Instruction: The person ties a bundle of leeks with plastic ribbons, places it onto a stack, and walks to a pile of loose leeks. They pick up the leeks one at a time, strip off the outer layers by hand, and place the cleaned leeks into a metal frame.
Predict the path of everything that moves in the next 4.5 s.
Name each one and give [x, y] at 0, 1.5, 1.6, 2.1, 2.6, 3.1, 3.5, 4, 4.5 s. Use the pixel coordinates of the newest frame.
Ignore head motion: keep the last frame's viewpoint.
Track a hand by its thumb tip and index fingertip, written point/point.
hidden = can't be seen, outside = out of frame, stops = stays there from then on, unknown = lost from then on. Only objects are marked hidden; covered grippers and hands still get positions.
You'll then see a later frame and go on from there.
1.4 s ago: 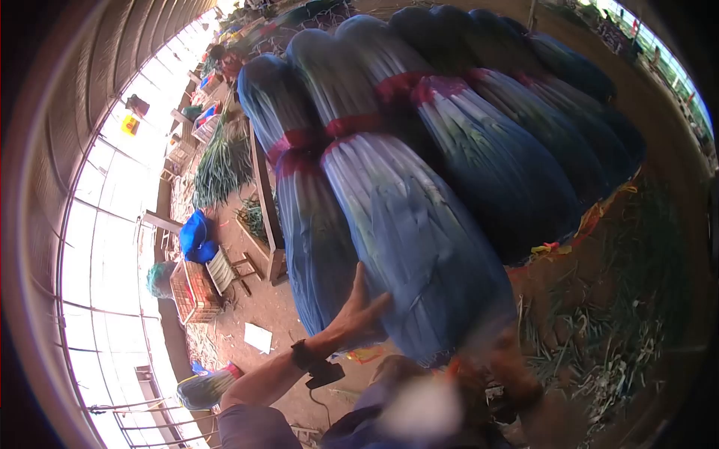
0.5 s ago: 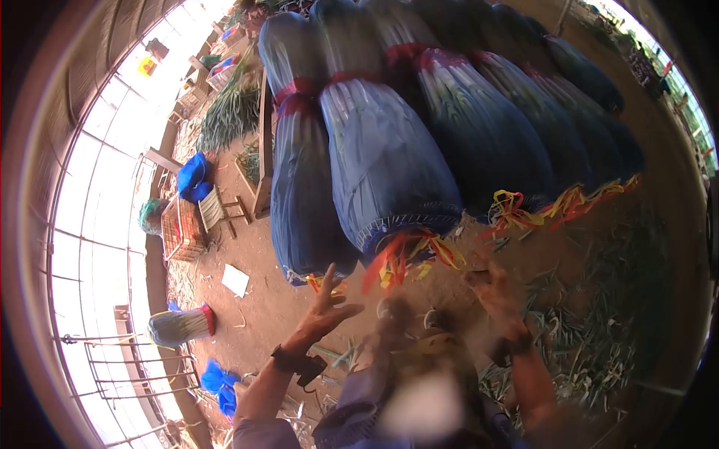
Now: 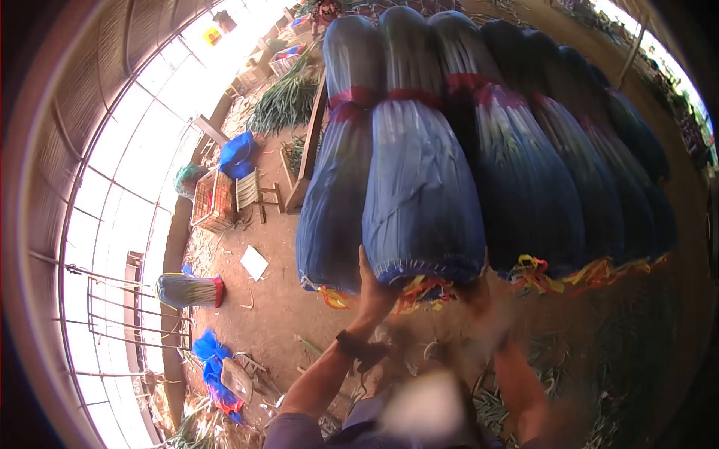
left hand: [405, 281]/[356, 247] [291, 392]/[295, 389] [292, 401]/[296, 398] [347, 448]/[351, 445] [293, 434]/[300, 432] [262, 428]/[268, 428] [262, 433]/[267, 432] outside outside
right hand: [444, 284]/[458, 259] [445, 389]/[447, 390] [436, 373]/[437, 375] [377, 337]/[379, 333] [297, 334]/[305, 330] [255, 322]/[261, 318] [205, 338]/[208, 335] [214, 427]/[220, 428] [235, 448]/[234, 443]

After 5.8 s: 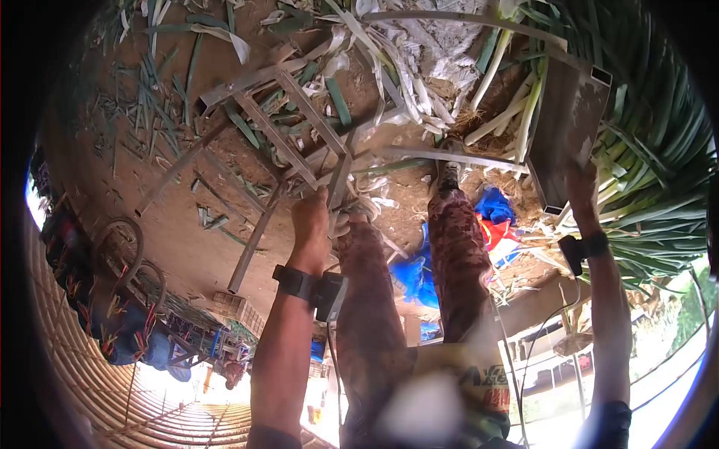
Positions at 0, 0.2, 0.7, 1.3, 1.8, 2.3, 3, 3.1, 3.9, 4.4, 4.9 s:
metal frame base: [286, 132] [285, 131] [288, 130] [287, 131] [290, 131] [284, 126] [304, 120] [301, 121] [285, 128] [301, 134] [297, 134]
metal end plate with two rails: [565, 129] [557, 113] [511, 59] [439, 57] [444, 52] [470, 108] hidden hidden [440, 76] [442, 49] [448, 42]
left hand: [326, 189]/[336, 196] [324, 184]/[334, 189] [324, 182]/[335, 189] [322, 182]/[330, 189] [321, 180]/[327, 190] [325, 181]/[328, 188] [336, 205]/[328, 182] [335, 213]/[332, 183] [317, 209]/[306, 190] [346, 190]/[335, 173] [365, 336]/[344, 330]
right hand: [566, 161]/[567, 156] [563, 148]/[564, 147] [534, 85]/[538, 86] [465, 77]/[464, 71] [471, 76]/[467, 62] [444, 377]/[457, 368] [418, 383]/[410, 369] [420, 368]/[412, 356] [433, 266]/[430, 259] [457, 262]/[457, 256] [482, 294]/[482, 289]

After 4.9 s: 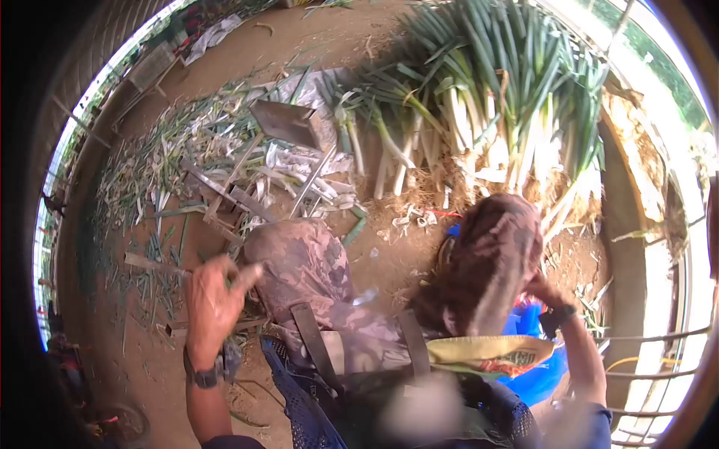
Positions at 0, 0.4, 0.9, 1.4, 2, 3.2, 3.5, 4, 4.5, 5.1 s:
bunch of leeks: [352, 132] [352, 132] [352, 132] [352, 132] [348, 131] [356, 185] [355, 184] [356, 187] [355, 183] [352, 183]
left hand: [258, 270]/[233, 276] [302, 315]/[296, 318] [400, 273]/[363, 234] [339, 155]/[344, 153] [356, 190]/[358, 190] [374, 220]/[380, 224] [374, 221]/[383, 223] [373, 220]/[384, 222] [375, 219]/[384, 221] [373, 219]/[378, 221]
right hand: [520, 288]/[515, 287] [551, 259]/[543, 247] [684, 252]/[672, 194] [377, 110]/[360, 109] [356, 165]/[366, 158] [389, 245]/[386, 239] [378, 233]/[384, 230] [382, 227]/[388, 230] [382, 227]/[386, 229] [392, 226]/[385, 234]

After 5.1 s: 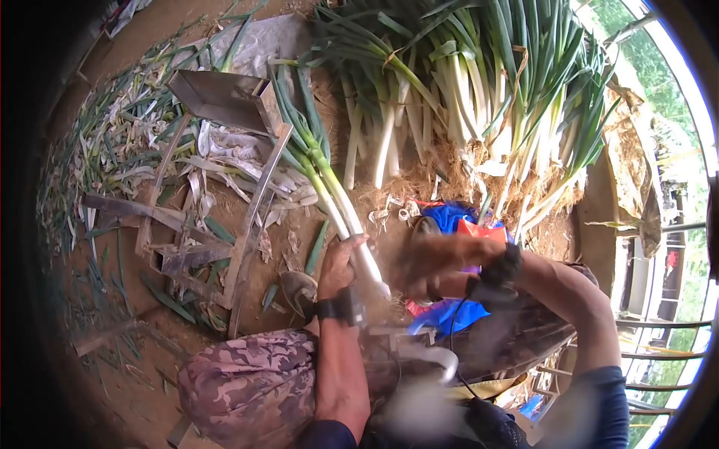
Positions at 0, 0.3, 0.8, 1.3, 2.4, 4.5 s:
bunch of leeks: [326, 185] [327, 175] [316, 164] [308, 163] [320, 175] [560, 360]
left hand: [361, 237]/[365, 235] [368, 232]/[371, 232] [364, 228]/[365, 228] [349, 231]/[353, 227] [357, 235]/[363, 232] [636, 362]/[642, 324]
right hand: [415, 282]/[398, 282] [406, 168]/[410, 161] [405, 125]/[410, 126] [371, 164]/[374, 165] [370, 217]/[379, 223] [602, 290]/[590, 228]

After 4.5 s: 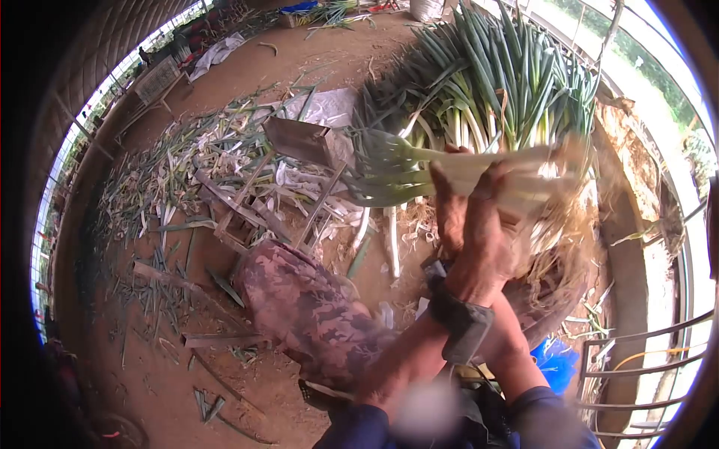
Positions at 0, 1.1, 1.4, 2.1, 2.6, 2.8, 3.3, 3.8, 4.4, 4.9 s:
metal frame base: [247, 224] [247, 224] [247, 224] [247, 224] [247, 224] [247, 224] [247, 224] [247, 224] [254, 218] [264, 226]
bunch of leeks: [433, 174] [490, 145] [466, 137] [462, 178] [437, 158] [355, 108] hidden [197, 229] [247, 207] [254, 221]
left hand: [512, 174]/[533, 172] [443, 128]/[422, 105] [479, 167]/[475, 150] [481, 191]/[477, 182] [484, 164]/[427, 106] [411, 102]/[354, 54] unknown
right hand: [484, 163]/[474, 143] [509, 55]/[482, 41] [479, 82]/[457, 80] [475, 98]/[444, 103] [425, 38]/[419, 23] outside [339, 98]/[329, 101] [312, 233]/[313, 239] [291, 231]/[286, 233] [312, 243]/[306, 244]

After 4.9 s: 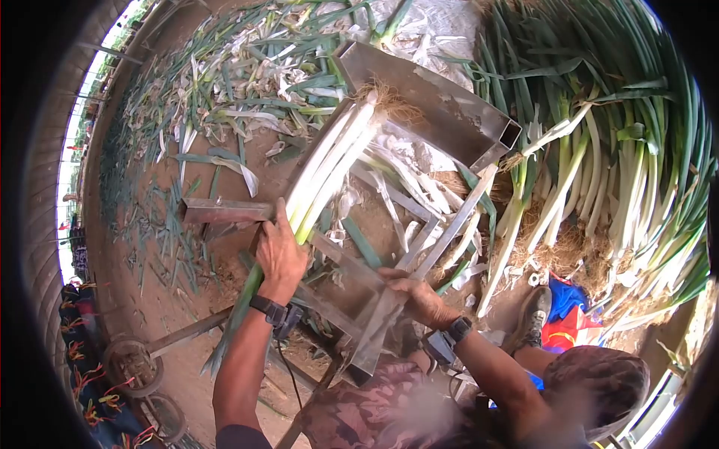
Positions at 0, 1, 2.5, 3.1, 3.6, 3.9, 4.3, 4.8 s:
metal frame base: [320, 281] [356, 293] [348, 283] stops
metal end plate with two rails: [427, 103] [427, 110] [437, 114] stops
bunch of leeks: [301, 219] [313, 210] [300, 239] stops
bunch of leeks: hidden hidden [678, 249] [650, 258] [610, 247] [541, 252] [573, 298] [581, 285]
left hand: [299, 246]/[277, 199] [314, 256]/[305, 199] [618, 368]/[621, 328] [583, 367]/[582, 345] [563, 353]/[556, 326] [513, 339]/[524, 326] [549, 372]/[546, 358] [545, 379]/[546, 365]
right hand: [394, 287]/[382, 273] [402, 284]/[394, 277] [602, 336]/[607, 336] [620, 267]/[611, 274] [538, 339]/[554, 324] [509, 353]/[517, 332] [654, 267]/[657, 255] [644, 297]/[647, 291]

